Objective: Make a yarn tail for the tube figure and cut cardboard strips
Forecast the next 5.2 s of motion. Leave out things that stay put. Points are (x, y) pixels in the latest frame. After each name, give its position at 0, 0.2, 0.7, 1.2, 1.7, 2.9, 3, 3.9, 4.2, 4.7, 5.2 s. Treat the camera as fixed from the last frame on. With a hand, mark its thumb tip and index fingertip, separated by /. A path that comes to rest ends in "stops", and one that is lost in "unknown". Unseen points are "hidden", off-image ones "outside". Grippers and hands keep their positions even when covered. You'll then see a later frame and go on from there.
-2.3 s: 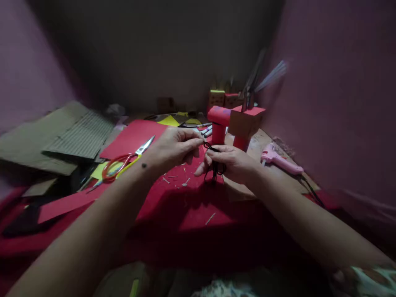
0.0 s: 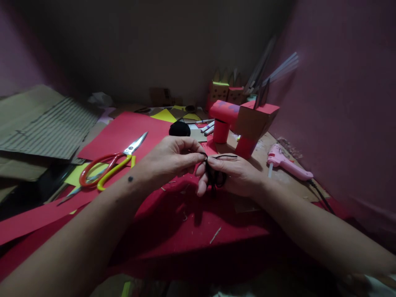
black yarn tassel bundle: (212, 174) (211, 176) (211, 179) (206, 173) (211, 167) (231, 167) (233, 169) (228, 161) (226, 158) (228, 173) (215, 165)
left hand: (207, 158)/(206, 161) (203, 157)/(203, 155) (215, 165)/(218, 162) (204, 146)/(198, 156) (211, 140)/(203, 150) (234, 139)/(222, 151) (237, 140)/(226, 153) (235, 127)/(220, 139) (236, 131)/(223, 142) (224, 136)/(214, 147) (203, 134)/(196, 146)
right hand: (208, 158)/(199, 174) (207, 161)/(200, 179) (199, 166)/(201, 185) unknown

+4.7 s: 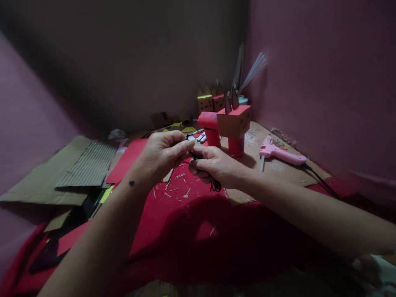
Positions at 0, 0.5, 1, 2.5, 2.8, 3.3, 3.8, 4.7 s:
black yarn tassel bundle: (207, 172) (201, 168) (207, 178) (204, 181) (206, 173) (204, 173) (202, 172) (196, 171)
left hand: (197, 144)/(190, 155) (187, 146)/(183, 156) (189, 151)/(184, 161) (198, 159)/(193, 166) (196, 163)/(193, 165) (194, 166)/(191, 174) (196, 165)/(195, 171) (193, 171)/(191, 173)
right hand: (190, 165)/(187, 160) (190, 155)/(192, 156) (189, 164)/(193, 166) (188, 172)/(196, 177) (194, 163)/(197, 167) (192, 165)/(197, 167) (190, 165)/(196, 168) unknown

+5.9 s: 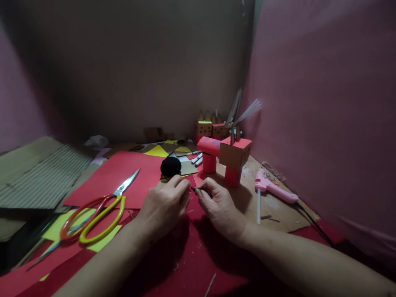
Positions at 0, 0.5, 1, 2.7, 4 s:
black yarn tassel bundle: (194, 191) (196, 191) (201, 198) (206, 197) (199, 204)
left hand: (188, 190)/(188, 195) (192, 190)/(191, 194) (200, 190)/(199, 185) (185, 183)/(183, 181) (200, 189)/(198, 189)
right hand: (197, 190)/(197, 197) (197, 187)/(199, 194) (197, 184)/(200, 193) (201, 178)/(198, 184) (196, 184)/(200, 189)

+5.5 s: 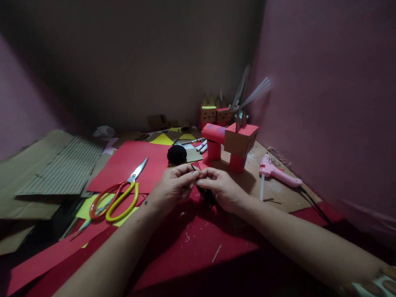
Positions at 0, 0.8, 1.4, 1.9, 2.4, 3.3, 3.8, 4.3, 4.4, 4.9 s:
black yarn tassel bundle: (205, 193) (207, 184) (202, 186) (202, 189) (200, 189) (206, 190) (203, 188) (197, 190) (193, 181) (186, 177)
left hand: (200, 171)/(198, 177) (197, 170)/(196, 172) (201, 176)/(202, 179) (199, 179)/(203, 180) (199, 179)/(200, 182) (201, 180)/(206, 183) (207, 183)/(210, 186) (200, 185)/(202, 195) (192, 184)/(193, 196) (128, 196)/(117, 201)
right hand: (197, 183)/(199, 180) (202, 172)/(206, 173) (204, 177)/(206, 174) (204, 174)/(206, 175) (202, 177)/(203, 179) (201, 175)/(205, 179) (200, 174)/(204, 177) (198, 180)/(197, 183) (198, 176)/(197, 178) (192, 163)/(194, 164)

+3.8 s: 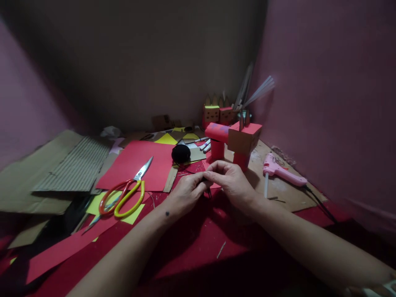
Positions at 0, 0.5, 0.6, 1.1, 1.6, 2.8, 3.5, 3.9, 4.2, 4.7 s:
black yarn tassel bundle: (207, 186) (201, 187) (197, 179) (191, 175) (190, 167) (180, 154) (185, 154) (185, 159) (187, 159) (193, 153)
scissors with red and yellow handles: (131, 187) (131, 187) (131, 187) (132, 188) (104, 186) (180, 230) (182, 232) (182, 229) (180, 229) (183, 258)
left hand: (211, 181)/(213, 184) (204, 182)/(205, 192) (196, 182)/(197, 193) (134, 193)/(124, 198) (126, 189)/(126, 184) (198, 247)/(202, 217) (199, 250)/(207, 215) (198, 237)/(203, 211) (193, 223)/(198, 211) (197, 293)/(209, 238)
right hand: (204, 172)/(208, 174) (202, 178)/(201, 180) (202, 174)/(201, 176) (196, 161)/(198, 162) (197, 153)/(200, 155) (189, 143)/(193, 146) (196, 146)/(200, 147) (195, 152)/(199, 153) (196, 153)/(202, 152) (201, 147)/(207, 144)

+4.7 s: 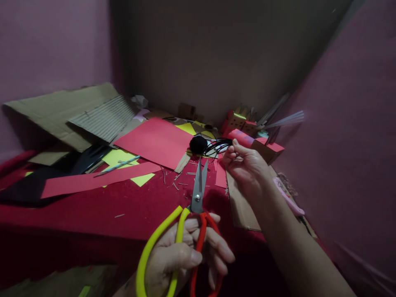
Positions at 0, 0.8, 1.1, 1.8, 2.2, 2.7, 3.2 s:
black yarn tassel bundle: (218, 146) (219, 150) (227, 151) (227, 151) (225, 154) (223, 161) (224, 168)
scissors with red and yellow handles: (192, 227) (193, 211) (192, 224) (202, 236) (202, 236) (197, 222) (183, 220)
left hand: (202, 257)/(219, 219) (207, 210)/(217, 203) (206, 240)/(217, 215) (210, 275)/(229, 230) (211, 279)/(232, 231) (207, 243)/(225, 215) (199, 218)/(212, 210)
right hand: (228, 144)/(235, 144) (231, 148)/(237, 150) (237, 145)/(246, 150) (237, 148)/(247, 151) (234, 153)/(244, 155) (232, 155)/(239, 162) (232, 156)/(238, 161)

